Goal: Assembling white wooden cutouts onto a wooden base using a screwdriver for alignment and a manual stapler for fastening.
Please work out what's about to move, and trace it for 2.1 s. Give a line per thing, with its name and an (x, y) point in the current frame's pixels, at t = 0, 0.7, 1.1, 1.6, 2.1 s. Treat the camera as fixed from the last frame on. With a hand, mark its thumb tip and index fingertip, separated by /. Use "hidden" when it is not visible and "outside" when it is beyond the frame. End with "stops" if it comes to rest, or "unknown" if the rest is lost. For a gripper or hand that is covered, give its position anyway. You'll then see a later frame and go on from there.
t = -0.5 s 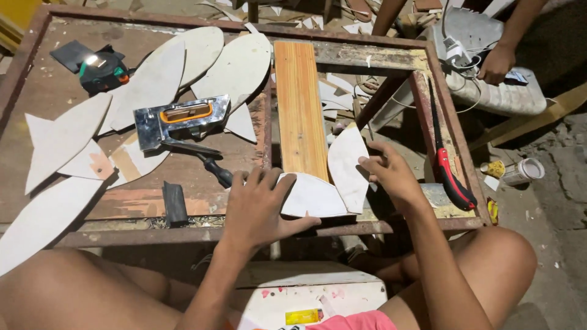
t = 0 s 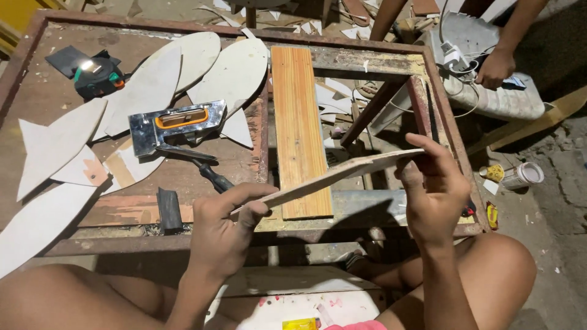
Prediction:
joined pair of white leaf-shaped wooden cutouts: (335, 173) (332, 170) (330, 172) (325, 202) (311, 202)
left hand: (261, 207)/(277, 198) (248, 188)/(285, 217) (248, 185)/(291, 207) (263, 182)/(239, 154) (255, 185)/(238, 163)
right hand: (408, 160)/(408, 140) (409, 165)/(418, 148) (407, 167)/(416, 152) (395, 197)/(404, 200) (359, 191)/(369, 185)

